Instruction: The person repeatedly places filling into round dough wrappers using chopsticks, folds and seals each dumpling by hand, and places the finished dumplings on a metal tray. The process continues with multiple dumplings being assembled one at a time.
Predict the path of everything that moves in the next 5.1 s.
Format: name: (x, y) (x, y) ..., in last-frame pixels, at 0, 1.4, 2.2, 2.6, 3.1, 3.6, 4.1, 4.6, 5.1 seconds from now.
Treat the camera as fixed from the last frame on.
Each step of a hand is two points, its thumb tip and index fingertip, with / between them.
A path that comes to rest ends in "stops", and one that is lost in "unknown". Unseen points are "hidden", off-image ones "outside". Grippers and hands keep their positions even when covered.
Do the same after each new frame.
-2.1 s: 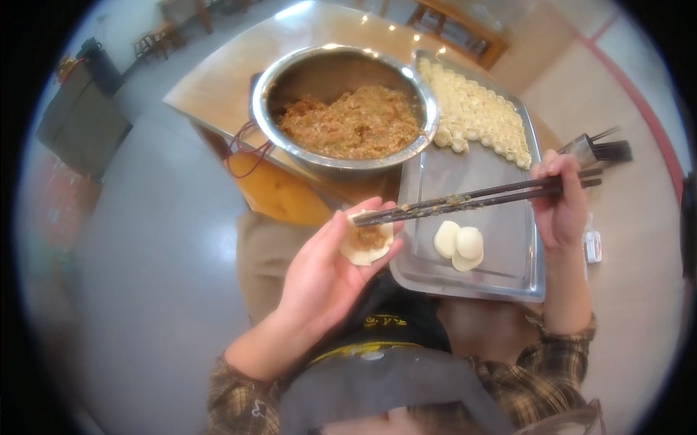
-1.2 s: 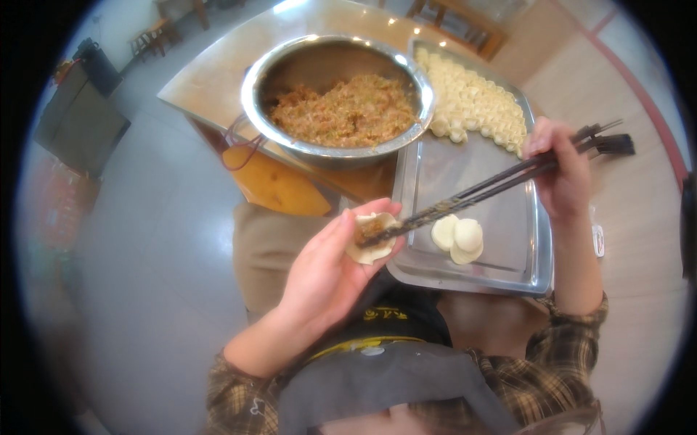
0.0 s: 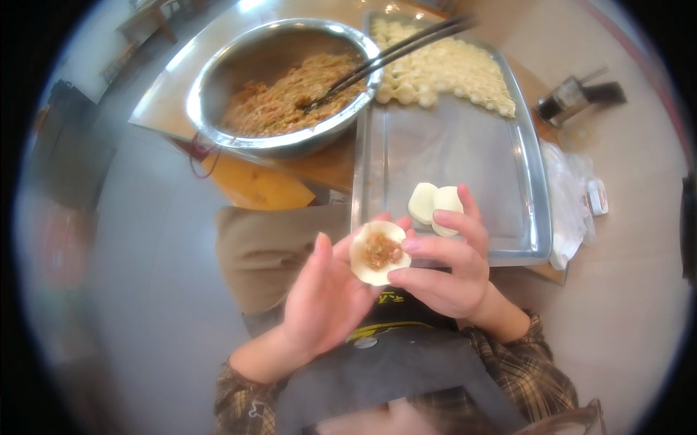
dumpling wrapper with filling: (380, 252) (343, 269) hidden hidden hidden (407, 311) (369, 214) (429, 186) (431, 203)
left hand: (322, 231)/(393, 219) (354, 272)/(363, 212) (362, 257)/(405, 253) (451, 263)/(464, 257) (461, 267)/(474, 270) (432, 288)/(448, 296) (339, 181)/(405, 198) (428, 210)/(397, 147) (413, 193)/(417, 188)
right hand: (402, 278)/(401, 276) (364, 265)/(360, 248) (360, 251)/(344, 230) (393, 255)/(373, 229) (384, 251)/(372, 217) (420, 288)/(383, 257) (429, 232)/(431, 188) (447, 189)/(436, 175) (452, 214)/(446, 195)

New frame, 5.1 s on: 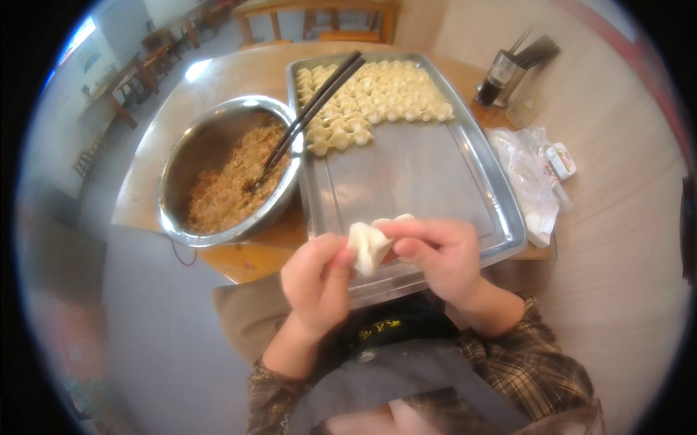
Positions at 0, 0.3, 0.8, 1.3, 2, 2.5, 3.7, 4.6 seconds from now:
pair of dark chopsticks: (307, 114) (307, 114) (307, 114) (307, 114) (307, 114) (307, 114) (307, 114) (292, 127)
dumpling wrapper with filling: (368, 248) (384, 227) (378, 121) (389, 114) hidden hidden hidden hidden
round dumpling wrapper: hidden hidden hidden hidden (407, 231) (384, 215) (334, 224) (323, 230)
round dumpling wrapper: (401, 231) (401, 231) (401, 231) (401, 231) (408, 230) (386, 213) (371, 222) (372, 210)
left hand: (349, 245)/(352, 239) (358, 231)/(345, 194) (323, 217)/(318, 186) (305, 218)/(307, 185) (306, 213)/(335, 196) (356, 219)/(369, 202) (309, 210)/(336, 190) (302, 218)/(335, 203)
right hand: (388, 253)/(381, 236) (390, 204)/(377, 205) (380, 119)/(381, 119) (384, 118)/(389, 116) (409, 213)/(405, 212) (390, 179)/(383, 192) (393, 210)/(388, 211) (304, 70)/(312, 106)

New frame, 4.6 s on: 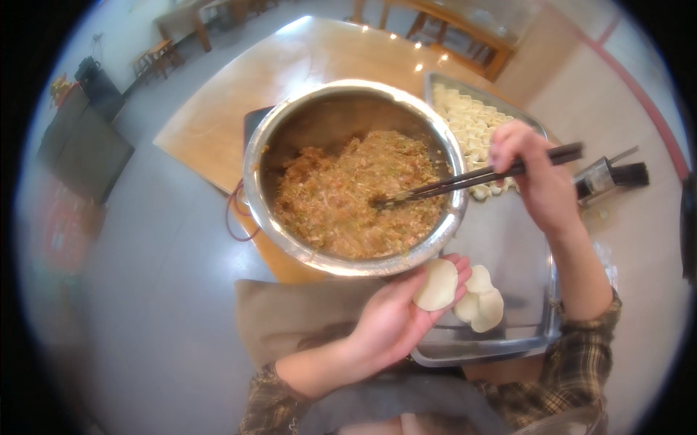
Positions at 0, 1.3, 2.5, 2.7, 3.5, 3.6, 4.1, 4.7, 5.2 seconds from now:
pair of dark chopsticks: (477, 177) (489, 199) (540, 279) (536, 287) (538, 281) (540, 286) (544, 238) (499, 189) (499, 189)
round dumpling wrapper: (437, 285) (424, 289) (428, 294) (432, 296) (439, 302) (441, 302) (437, 295) (458, 319) (478, 323)
left hand: (426, 266)/(454, 259) (414, 268)/(433, 249) (406, 270)/(441, 259) (409, 272)/(446, 262) (419, 275)/(456, 272) (422, 277)/(457, 273) (415, 273)/(448, 264) (413, 285)/(475, 285) (462, 313)/(492, 299)
right hand: (529, 136)/(505, 168) (558, 119)/(548, 147) (627, 262)/(608, 270) (626, 257)/(607, 270) (632, 271)/(613, 279) (633, 264)/(615, 275) (636, 223)/(624, 236) (476, 344)/(474, 342) (475, 342)/(487, 336)

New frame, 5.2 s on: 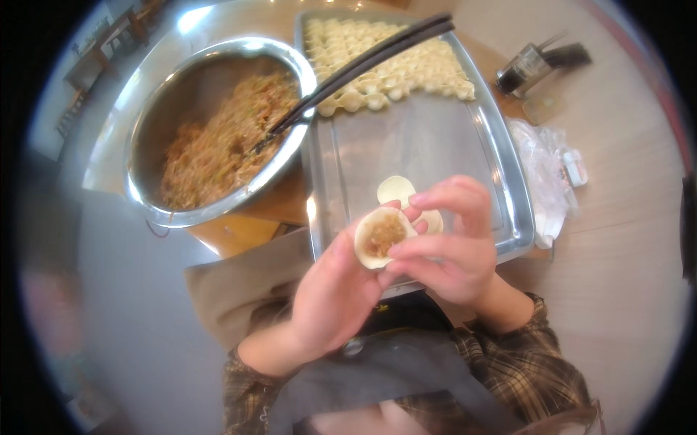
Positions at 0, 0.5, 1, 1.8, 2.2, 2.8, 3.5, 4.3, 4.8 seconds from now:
round dumpling wrapper: (383, 238) (382, 264) (387, 265) (371, 258) (371, 269) (385, 320) (389, 317) (346, 289) (365, 234)
left hand: (340, 229)/(397, 206) (402, 276)/(409, 223) (398, 279)/(398, 205) (350, 267)/(369, 218) (349, 269)/(405, 260) (382, 302)/(428, 307) (389, 292)/(419, 295) (309, 281)/(354, 232) (363, 269)/(322, 212)
right hand: (396, 263)/(402, 252) (396, 259)/(414, 238) (403, 274)/(408, 253) (418, 281)/(402, 209) (356, 287)/(337, 213) (372, 306)/(327, 292) (387, 300)/(342, 294) (366, 282)/(356, 221) (381, 234)/(374, 215)

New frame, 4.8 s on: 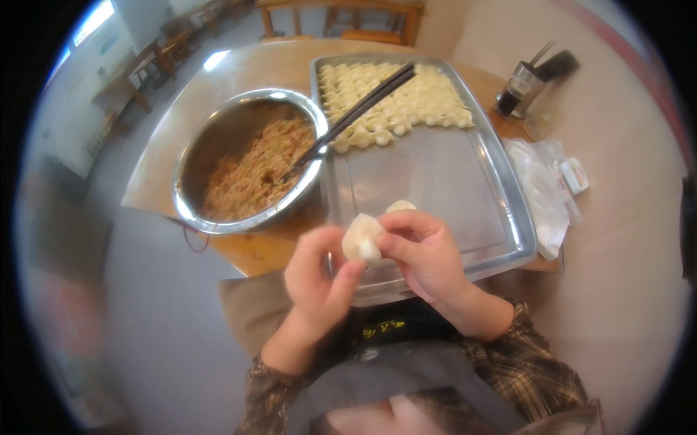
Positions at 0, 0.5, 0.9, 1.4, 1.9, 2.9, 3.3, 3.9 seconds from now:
pair of dark chopsticks: (348, 117) (348, 117) (348, 117) (348, 117) (348, 117) (348, 126) (370, 95) (380, 102)
round dumpling wrapper: (365, 240) (395, 255) (431, 121) (421, 129) hidden hidden hidden hidden
round dumpling wrapper: (401, 208) (401, 208) (401, 208) (401, 208) (401, 216) (347, 224) (340, 222) (331, 222)
left hand: (361, 265)/(332, 224) (387, 255)/(377, 232) (357, 251)/(347, 207) (343, 253)/(335, 206) (339, 250)/(338, 205) (349, 227)/(362, 201) (349, 236)/(357, 202) (314, 218)/(342, 200)
right hand: (378, 241)/(373, 227) (395, 249)/(385, 239) (433, 117)/(431, 118) (421, 129)/(424, 124) (403, 225)/(407, 214) (353, 85)/(350, 113) (424, 14)/(423, 45) (419, 49)/(411, 71)

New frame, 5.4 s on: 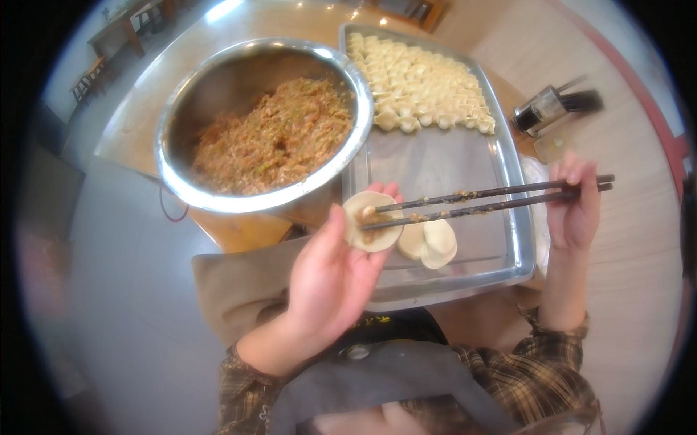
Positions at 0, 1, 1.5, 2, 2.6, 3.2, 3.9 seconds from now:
pair of dark chopsticks: (488, 201) (485, 188) (414, 105) (402, 88) (488, 169) (456, 99) (391, 89)
round dumpling wrapper: (372, 221) (342, 222) (348, 219) (349, 220) (343, 217) (394, 232) (452, 258)
left hand: (337, 204)/(379, 189) (327, 204)/(369, 186) (323, 199)/(363, 179) (328, 198)/(367, 181) (325, 196)/(364, 179) (352, 204)/(387, 191) (374, 218)/(424, 224)
right hand: (595, 164)/(575, 185) (606, 182)/(582, 193) (499, 61)/(476, 73) (471, 86)/(463, 84) (597, 117)/(581, 135) (572, 71)/(550, 70) (435, 268)/(441, 259)

